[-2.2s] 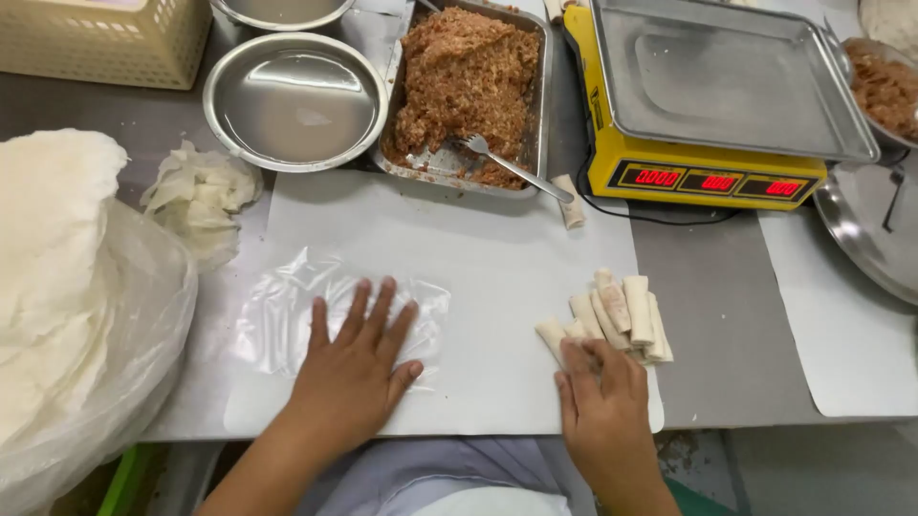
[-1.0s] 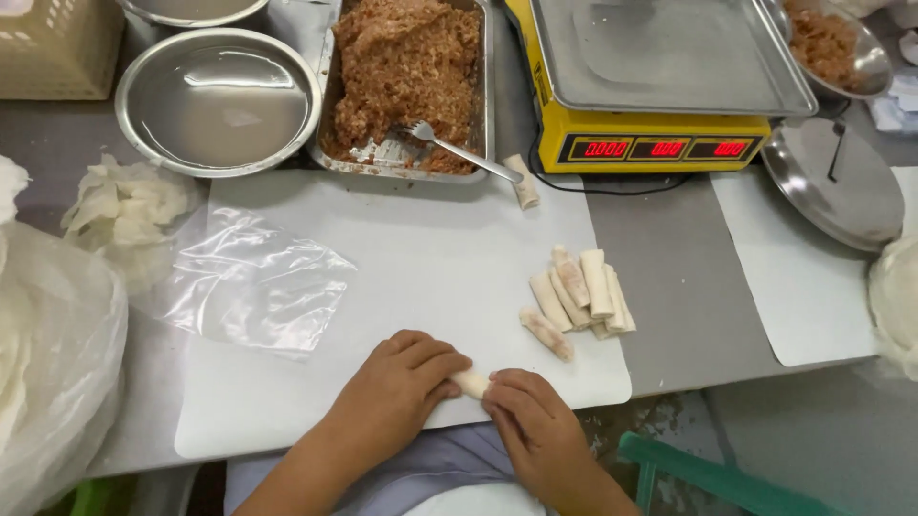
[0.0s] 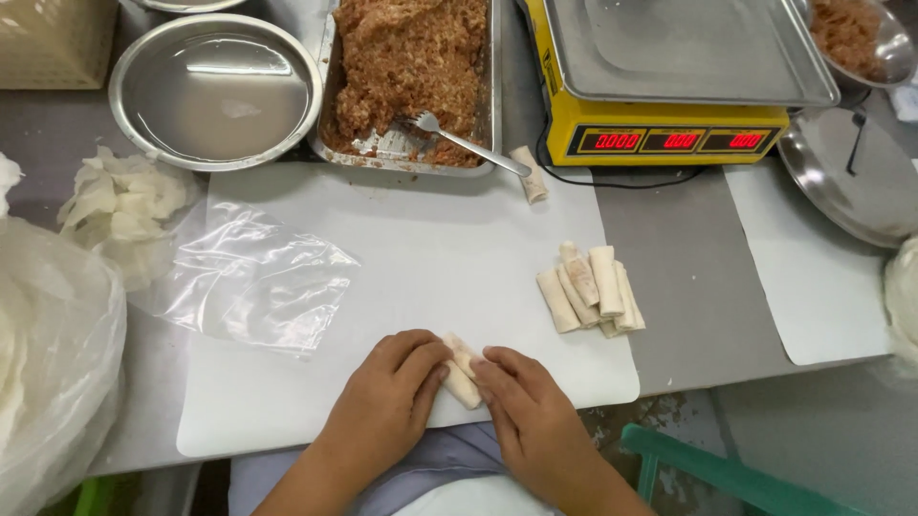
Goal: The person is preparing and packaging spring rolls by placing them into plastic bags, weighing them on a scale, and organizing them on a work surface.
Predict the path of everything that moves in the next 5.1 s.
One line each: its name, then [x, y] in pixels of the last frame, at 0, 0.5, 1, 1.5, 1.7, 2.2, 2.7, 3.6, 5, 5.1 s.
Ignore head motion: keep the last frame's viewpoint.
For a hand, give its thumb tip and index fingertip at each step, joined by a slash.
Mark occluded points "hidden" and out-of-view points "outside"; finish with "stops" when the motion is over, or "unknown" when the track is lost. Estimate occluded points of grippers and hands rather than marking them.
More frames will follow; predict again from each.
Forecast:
pale spring roll: [459, 384] [472, 394] [423, 381] [425, 377] [423, 373] [424, 379] stops
pinkish spring roll: [463, 358] [488, 379] [437, 364] [438, 359] [437, 356] [436, 361] [436, 364] [436, 362] [438, 368] [439, 369]
pale spring roll: [556, 300] [556, 300] [543, 296] [527, 292] [518, 299] [518, 299] [518, 299] [474, 294] [454, 342] [455, 344]
pale spring roll: hidden hidden hidden hidden hidden hidden [543, 193] [521, 255] stops
pale spring roll: [607, 280] [607, 280] [610, 258] [598, 254] hidden hidden hidden [579, 243] stops
left hand: [440, 369]/[446, 353] [515, 433]/[484, 350] [455, 386]/[444, 350] [454, 374]/[430, 324] [453, 372]/[429, 322] [454, 378]/[430, 326] [452, 380]/[429, 330] [460, 387]/[427, 325] [411, 344]/[425, 327] [414, 341]/[432, 333]
right hand: [489, 395]/[475, 363] [544, 365]/[526, 338] [546, 278]/[548, 245] [536, 284]/[535, 257] [555, 248]/[558, 222] [574, 215]/[583, 171] [563, 218]/[563, 186] [458, 310]/[462, 260] [472, 366]/[457, 335] [470, 373]/[457, 338]

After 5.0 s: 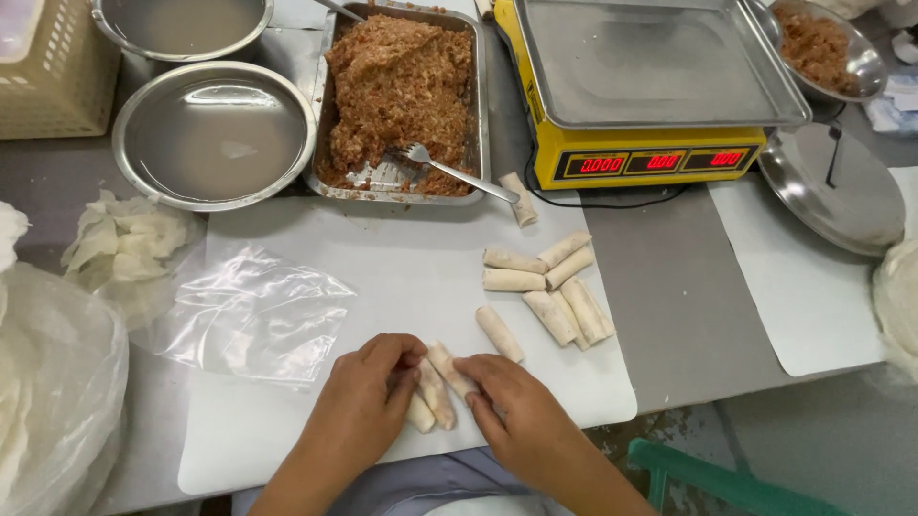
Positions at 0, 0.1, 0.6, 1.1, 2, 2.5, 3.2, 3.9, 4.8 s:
pale spring roll: [417, 411] [420, 412] [413, 407] [420, 415] [411, 403] [441, 402] [418, 411] stops
pale spring roll: [499, 333] [499, 333] [499, 333] [499, 333] [466, 351] [451, 358] [460, 366] stops
pale spring roll: [549, 318] [549, 318] [549, 318] [549, 318] [549, 318] [549, 318] [509, 345] [471, 351] [471, 350]
pale spring roll: [514, 261] [514, 261] [514, 261] [514, 261] [514, 261] [514, 261] [514, 261] [514, 261] [485, 322]
left hand: [409, 373]/[422, 355] [412, 371]/[429, 362] [399, 361]/[410, 351] [451, 418]/[426, 345] [450, 400]/[424, 334] [439, 370]/[447, 333] [437, 330]/[450, 320] [440, 343]/[458, 325] [427, 347]/[442, 323]
right hand: [470, 394]/[454, 363] [468, 400]/[454, 365] [458, 402]/[441, 362] [446, 406]/[426, 364] [479, 366]/[470, 344] [464, 382]/[453, 361] [514, 371]/[513, 337] [564, 338]/[565, 307] [491, 336]/[488, 317]

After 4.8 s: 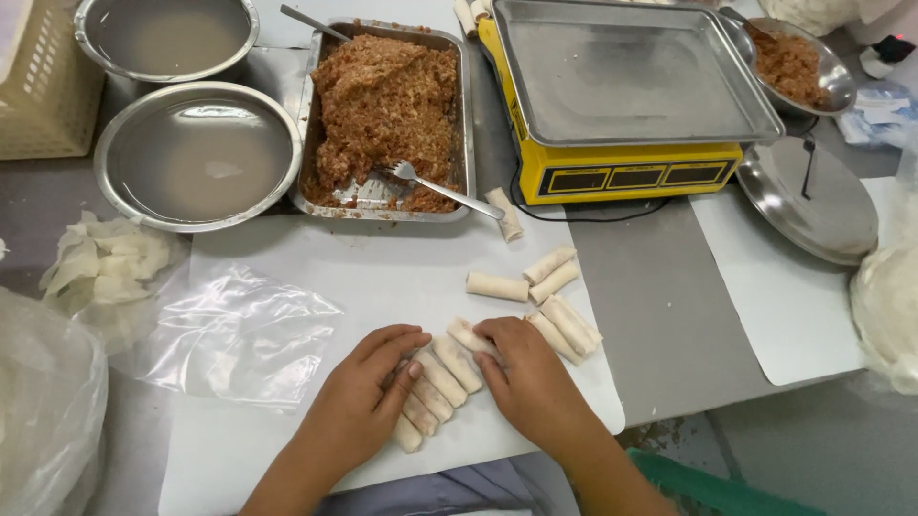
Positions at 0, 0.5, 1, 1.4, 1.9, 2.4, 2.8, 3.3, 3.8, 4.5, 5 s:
clear plastic bag: [234, 338] [234, 338] [234, 338] [234, 338] [234, 338] [234, 338] [234, 338] [233, 332] [203, 349] [238, 346] [241, 350]
pale spring roll: [404, 431] [404, 431] [404, 431] [404, 431] [402, 430] [422, 423] [413, 411] [395, 412] [401, 435] [343, 498] [325, 444]
pinkish spring roll: [419, 414] [419, 414] [419, 414] [419, 414] [417, 414] [426, 401] [417, 393] [397, 392] [402, 415] [337, 480] [331, 423]
pale spring roll: [433, 398] [433, 398] [433, 398] [433, 398] [431, 401] [429, 382] hidden hidden hidden [334, 461] [337, 406]
pale spring roll: [443, 381] [443, 381] [443, 381] [443, 381] [442, 382] [429, 364] hidden hidden hidden [331, 441] [339, 389]
pale spring roll: [456, 364] [456, 364] [456, 364] [456, 364] [445, 364] [428, 348] [419, 345] [409, 342] [409, 363] [329, 421] [340, 370]
pale spring roll: [472, 340] [467, 350] [468, 345] [461, 343] [445, 345] [425, 331] [415, 326] [409, 325] [406, 348] [312, 408] [337, 356]
left hand: [413, 367]/[429, 342] [440, 345]/[448, 334] [439, 344]/[449, 327] [432, 335]/[450, 320] [422, 460]/[428, 362] [399, 345]/[398, 296] [403, 348]/[395, 302] [288, 386]/[288, 352] [279, 410]/[292, 372] [270, 412]/[274, 397] [292, 432]/[274, 414]
right hand: [479, 354]/[475, 334] [482, 362]/[481, 336] [476, 357]/[471, 348] [473, 360]/[467, 348] [465, 353]/[446, 333] [463, 340]/[446, 312] [399, 425]/[398, 331] [381, 442]/[370, 343] [399, 467]/[382, 384] outside/[323, 445] [335, 454]/[346, 375]

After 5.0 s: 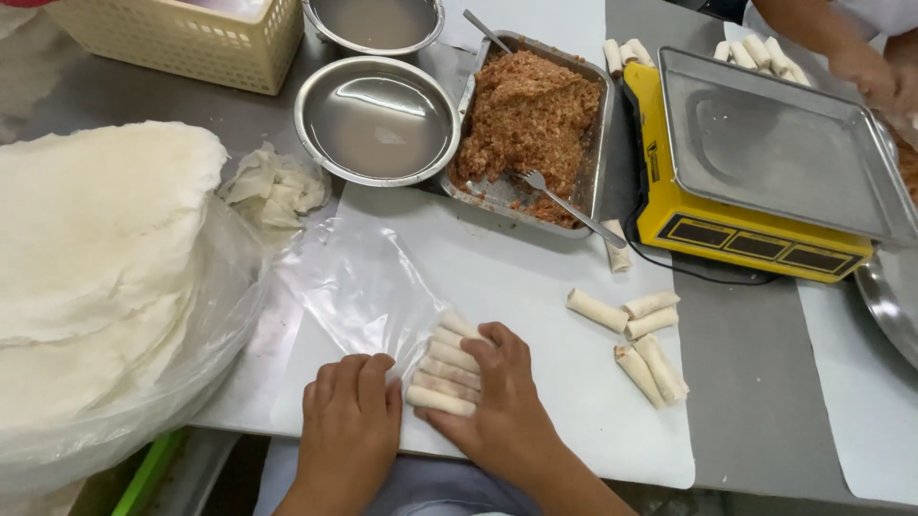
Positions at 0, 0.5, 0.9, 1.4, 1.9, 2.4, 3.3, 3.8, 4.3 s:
clear plastic bag: [366, 298] [368, 301] [367, 295] [374, 305] [378, 293] [368, 298] [410, 304] [405, 313] [391, 315]
pale spring roll: [439, 401] [421, 402] [406, 389] [386, 372] [376, 365] [367, 360] [396, 381] [413, 384] [394, 363]
pinkish spring roll: [445, 386] [431, 379] [419, 374] [404, 367] hidden hidden [413, 375] [426, 372] hidden
pale spring roll: [449, 373] [438, 369] [429, 366] [418, 361] hidden hidden [429, 366] [434, 360] hidden
pale spring roll: [455, 357] [447, 357] [440, 357] [431, 357] hidden hidden [443, 354] [443, 348] hidden
pale spring roll: [462, 327] [460, 334] [459, 340] [457, 348] hidden hidden [462, 328] [460, 324] [454, 329]
left hand: [393, 385]/[385, 362] [391, 390]/[388, 374] [402, 399]/[386, 372] [382, 410]/[380, 372] [464, 399]/[452, 350] [472, 389]/[456, 336] [392, 424]/[377, 376] [389, 410]/[392, 395] [404, 439]/[400, 408]
right hand: [426, 417]/[465, 347] [402, 426]/[402, 367] [395, 385]/[390, 330] [423, 409]/[456, 351] [465, 336]/[457, 322] [462, 343]/[444, 319] [463, 402]/[459, 360] [437, 404]/[444, 364] [406, 402]/[408, 363]

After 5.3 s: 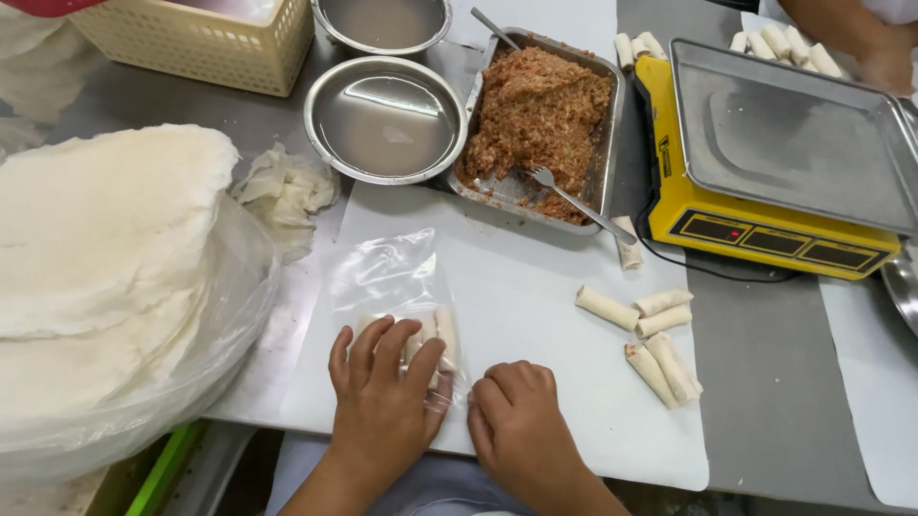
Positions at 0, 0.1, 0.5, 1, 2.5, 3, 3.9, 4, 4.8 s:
clear plastic bag: [397, 318] [397, 317] [411, 326] [421, 329] [426, 347] [430, 345] [431, 347] [445, 348] [432, 348]
pale spring roll: [378, 325] [375, 321] [366, 307] [384, 342] [406, 371] [405, 369] [388, 357] [410, 367] [392, 359]
pinkish spring roll: hidden hidden hidden [401, 335] [419, 359] [421, 358] [406, 346] [419, 352] [401, 344]
pale spring roll: hidden hidden hidden [416, 326] [432, 349] [433, 346] [423, 337] [427, 337] [409, 327]
pale spring roll: hidden hidden hidden [431, 318] [443, 333] [443, 332] [438, 326] [439, 324] [416, 310]
pale spring roll: hidden hidden [434, 315] [445, 311] [453, 320] [455, 320] [450, 316] [447, 310] [422, 297]
pale spring roll: [446, 337] [438, 317] [451, 313] [459, 306] [466, 312] [468, 310] [464, 306] [454, 296] [433, 283]
left hand: [441, 371]/[437, 351] [432, 341]/[439, 340] [422, 337]/[423, 335] [416, 417]/[421, 399] [462, 445]/[457, 459] [453, 445]/[455, 460] [458, 439]/[463, 395] [394, 327]/[378, 292] [383, 299]/[385, 277]
right hand: [472, 403]/[476, 400] [464, 408]/[470, 412] [462, 413]/[470, 420] [435, 476]/[452, 482] [478, 430]/[476, 379] [496, 444]/[492, 421] [473, 389]/[483, 356] [495, 386]/[474, 313] [464, 359]/[440, 332]

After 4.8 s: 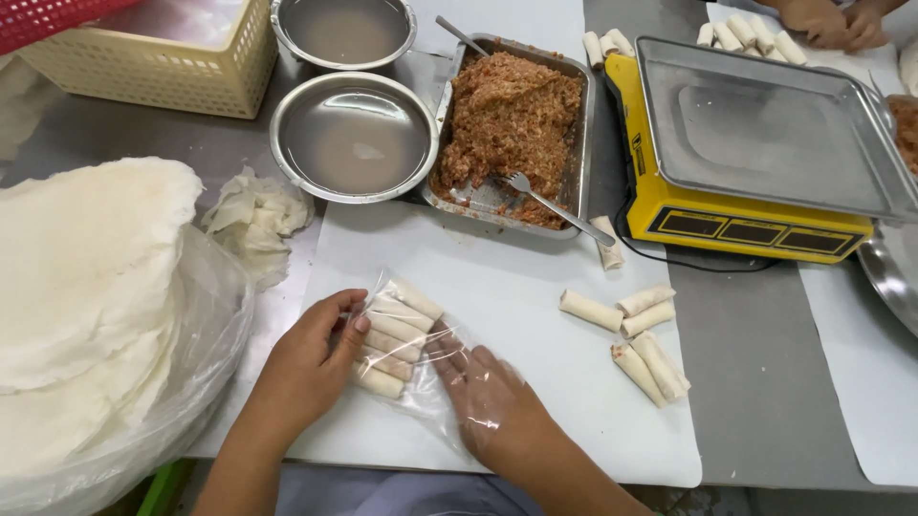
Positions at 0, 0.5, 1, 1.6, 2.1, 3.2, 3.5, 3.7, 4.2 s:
clear plastic bag: [416, 365] [405, 359] [407, 351] [399, 348] [404, 372] [423, 388] [424, 386] [415, 385] [412, 383]
pale spring roll: [376, 380] [350, 359] [352, 352] [341, 338] [336, 366] [360, 410] [357, 408] [348, 408] hidden
pinkish spring roll: [384, 364] [366, 349] [370, 344] [362, 333] [352, 352] [373, 391] [369, 390] [360, 389] hidden
pale spring roll: [392, 345] [381, 337] [385, 334] [379, 326] [368, 341] [382, 374] [379, 373] [369, 370] hidden
pale spring roll: [397, 328] [393, 324] [398, 322] [394, 317] [383, 329] [390, 357] [386, 356] [378, 354] hidden
pale spring roll: [403, 314] [403, 312] [411, 311] [409, 309] [396, 320] [396, 340] [393, 339] [385, 337] hidden
pale spring roll: [413, 300] [415, 300] [423, 301] [422, 300] [410, 310] [401, 322] [399, 321] [390, 320] [387, 319]
left hand: [362, 320]/[364, 295] [326, 350]/[328, 322] [400, 436]/[416, 422] [428, 461]/[418, 448] [421, 489]/[424, 505] [358, 336]/[365, 316] [339, 359]/[354, 332] [335, 359]/[348, 335] [379, 407]/[410, 358]
right hand: [448, 376]/[424, 348] [421, 422]/[377, 401] [393, 414]/[369, 394] [389, 417]/[355, 369] [395, 451]/[367, 392] [429, 374]/[415, 364] [416, 370]/[398, 383] [416, 427]/[395, 411] [426, 502]/[403, 420]

